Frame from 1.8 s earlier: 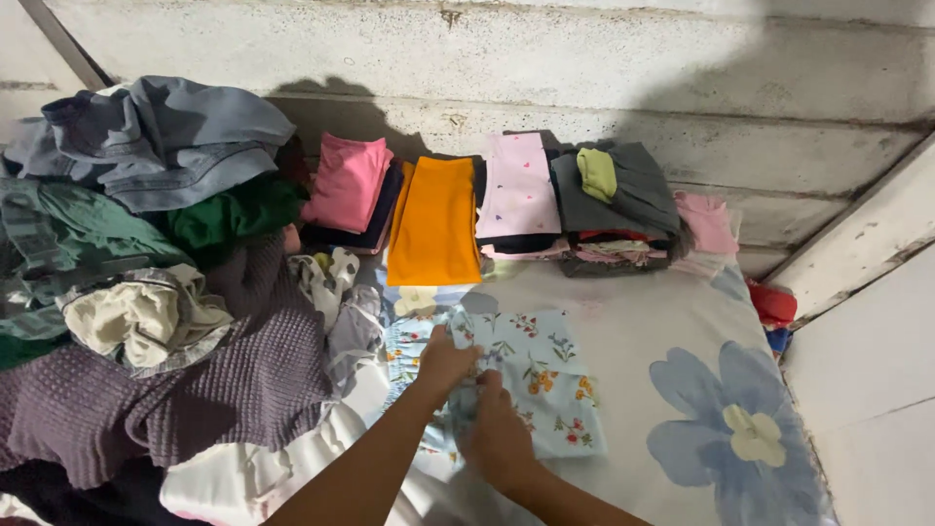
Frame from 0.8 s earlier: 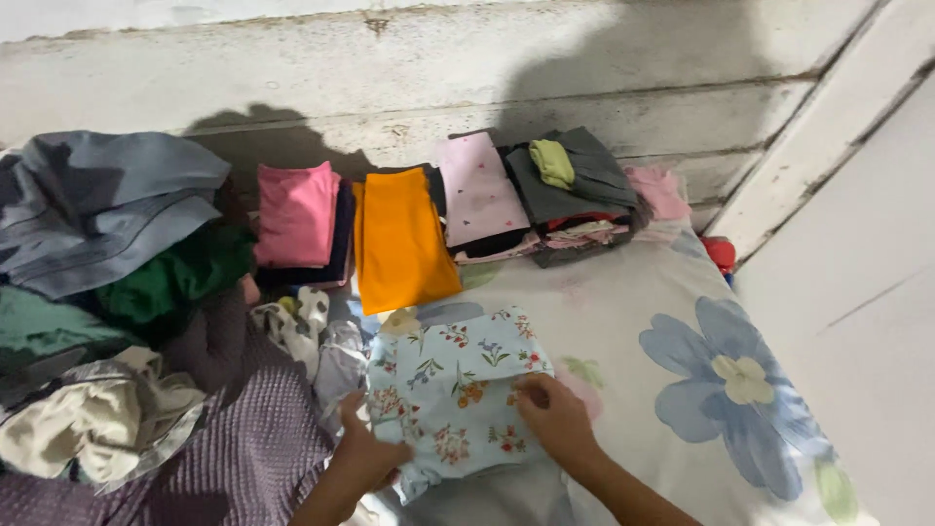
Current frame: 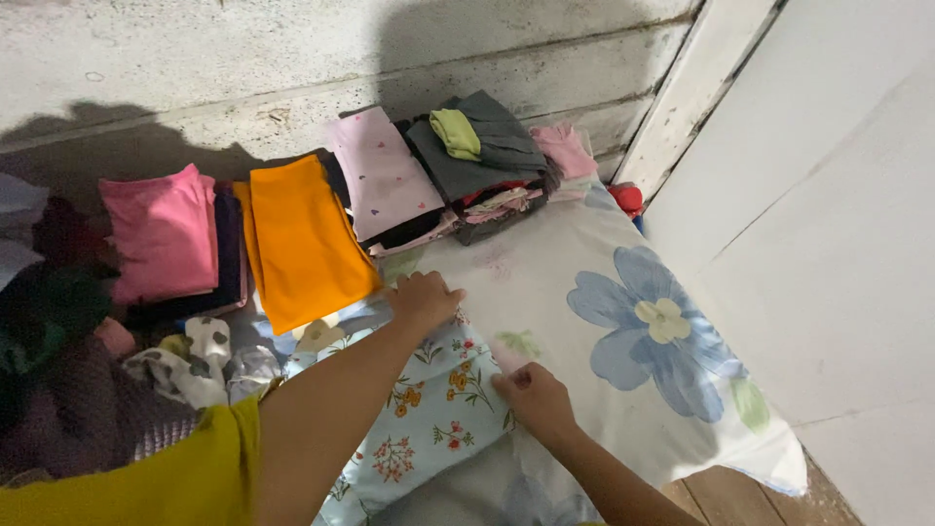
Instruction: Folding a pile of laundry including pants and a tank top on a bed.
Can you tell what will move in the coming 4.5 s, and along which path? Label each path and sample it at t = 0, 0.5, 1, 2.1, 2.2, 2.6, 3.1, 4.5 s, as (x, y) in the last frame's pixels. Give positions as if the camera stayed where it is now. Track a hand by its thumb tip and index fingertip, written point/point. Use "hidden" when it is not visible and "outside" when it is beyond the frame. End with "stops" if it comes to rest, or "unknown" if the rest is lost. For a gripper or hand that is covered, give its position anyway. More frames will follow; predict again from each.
light blue floral pants: (421, 409) (426, 408) (404, 401) (397, 410) (403, 406) (450, 303) (492, 341) (479, 335)
left hand: (463, 294)/(441, 290) (463, 287)/(455, 286) (419, 342)/(406, 316) (350, 415)/(317, 387) (378, 413)/(353, 386) (368, 324)/(372, 325) (366, 365)/(350, 379) (460, 431)/(444, 423)
right hand: (494, 379)/(513, 387) (498, 402)/(524, 420) (447, 356)/(453, 332) (457, 356)/(492, 334) (454, 360)/(491, 350) (454, 226)/(463, 209) (462, 490)/(428, 466) (484, 441)/(483, 407)

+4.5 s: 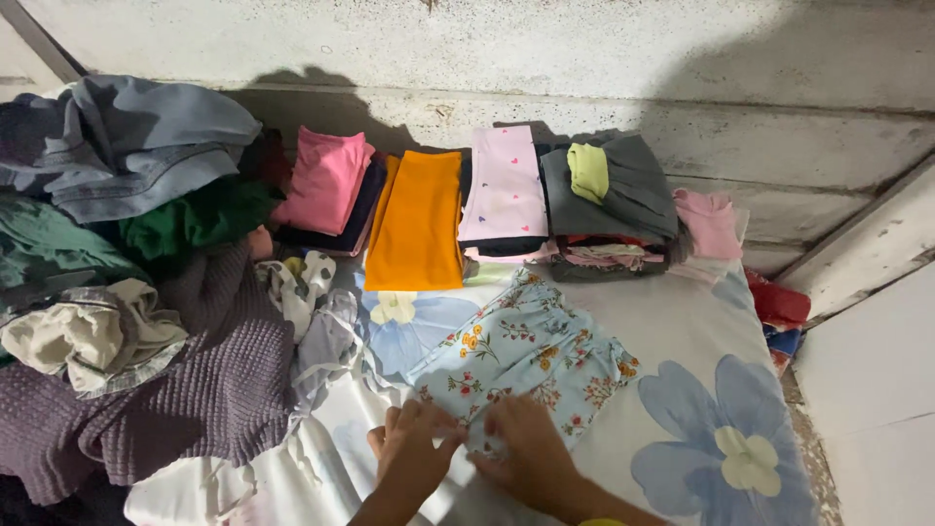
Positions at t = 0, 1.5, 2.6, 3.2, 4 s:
light blue floral pants: (519, 362) (509, 375) (513, 382) (511, 356) (463, 279)
left hand: (463, 440)/(453, 425) (455, 413)/(457, 398) (490, 391)/(458, 346) (392, 389)/(387, 374) (456, 381)/(484, 379)
right hand: (476, 461)/(490, 429) (510, 414)/(504, 404) (515, 353)/(508, 314) (455, 423)/(448, 395) (539, 295)/(588, 261)

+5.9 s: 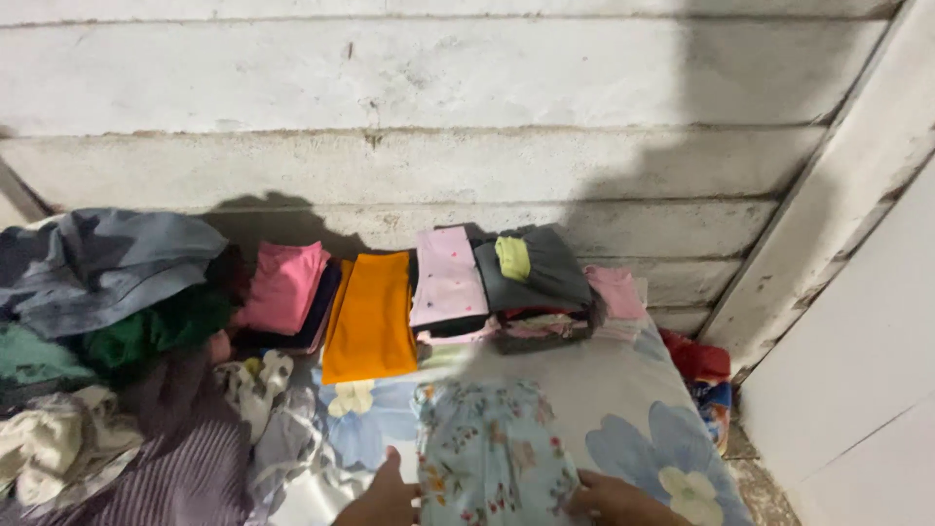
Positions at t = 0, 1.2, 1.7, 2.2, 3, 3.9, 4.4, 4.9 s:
light blue floral pants: (489, 456) (452, 476) (429, 481) (422, 492) (429, 499) (391, 421) (418, 282) (441, 272)
left hand: (400, 449)/(442, 485) (453, 401)/(442, 387) (409, 416)/(395, 406) (445, 433)/(448, 403) (410, 489)/(372, 459) (378, 375)/(397, 374) (402, 227)/(422, 237) (433, 239)/(427, 242)

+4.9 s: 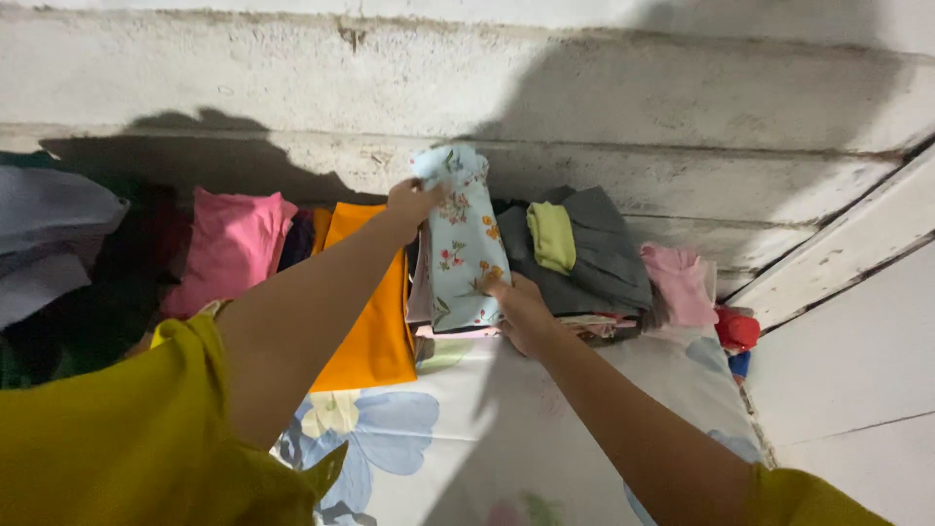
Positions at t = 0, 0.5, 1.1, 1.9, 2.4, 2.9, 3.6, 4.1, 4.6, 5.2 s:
cow-print tank top with blue trim: (192, 407) (192, 407) (192, 407) (192, 407) (192, 407) (192, 407) (240, 371) (124, 442) outside outside
left hand: (447, 187)/(437, 188) (469, 195)/(448, 147) (460, 225)/(464, 185) (477, 458)/(465, 418) outside/(447, 501) outside outside (113, 501)/(94, 435) outside/(268, 503) (457, 464)/(514, 454)
right hand: (480, 280)/(479, 278) (474, 216)/(475, 191) (448, 263)/(463, 223) (477, 493)/(476, 437) outside/(438, 486) unknown

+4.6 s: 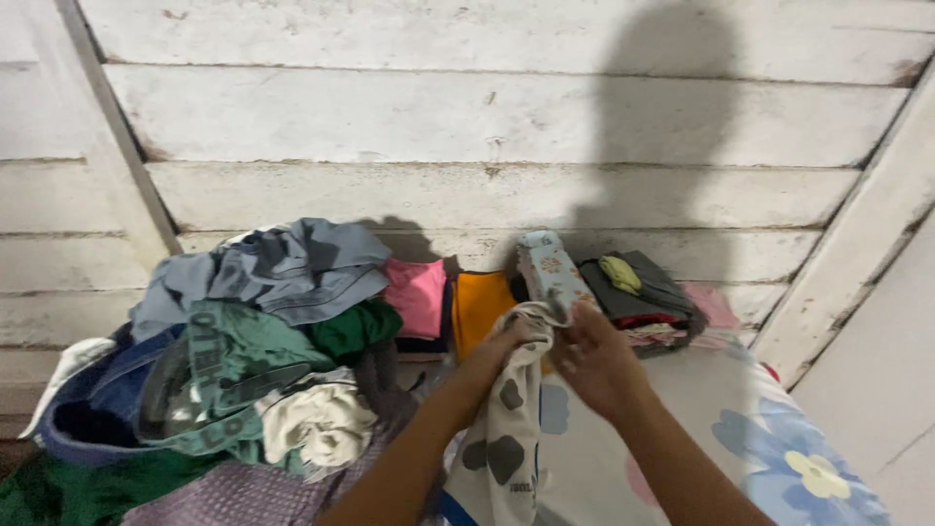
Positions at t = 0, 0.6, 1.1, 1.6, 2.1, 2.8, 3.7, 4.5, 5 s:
cow-print tank top with blue trim: (508, 416) (694, 410) (706, 372) (673, 372) (668, 420) (659, 440) (679, 459) (687, 468) (696, 462)
left hand: (526, 331)/(538, 347) (622, 309)/(640, 315) (597, 318)/(597, 310) (530, 326)/(533, 324) (557, 471)/(558, 463) (565, 501)/(537, 466) outside/(616, 524) outside outside
right hand: (587, 313)/(571, 312) (672, 408)/(648, 405) (706, 465)/(686, 443) (721, 369)/(727, 372) (752, 465)/(743, 438) (752, 480)/(752, 480) (755, 496)/(749, 490) (715, 496)/(722, 484) outside

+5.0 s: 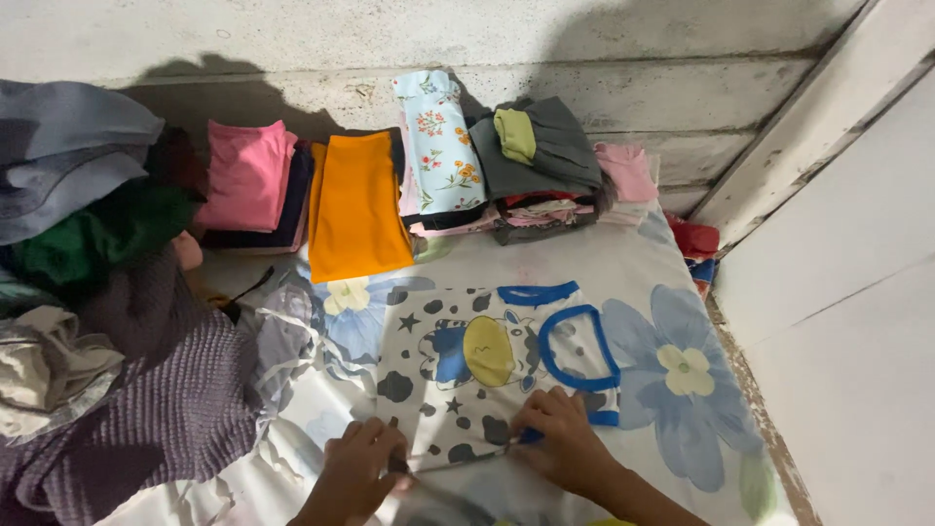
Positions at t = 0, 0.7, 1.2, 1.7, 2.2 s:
left hand: (413, 482)/(402, 452) (458, 354)/(446, 317) (441, 326)/(431, 293) (476, 328)/(463, 289) (431, 331)/(413, 293)
right hand: (515, 456)/(517, 438) (529, 336)/(560, 340) (562, 297)/(594, 313) (528, 305)/(535, 298) (560, 324)/(565, 296)

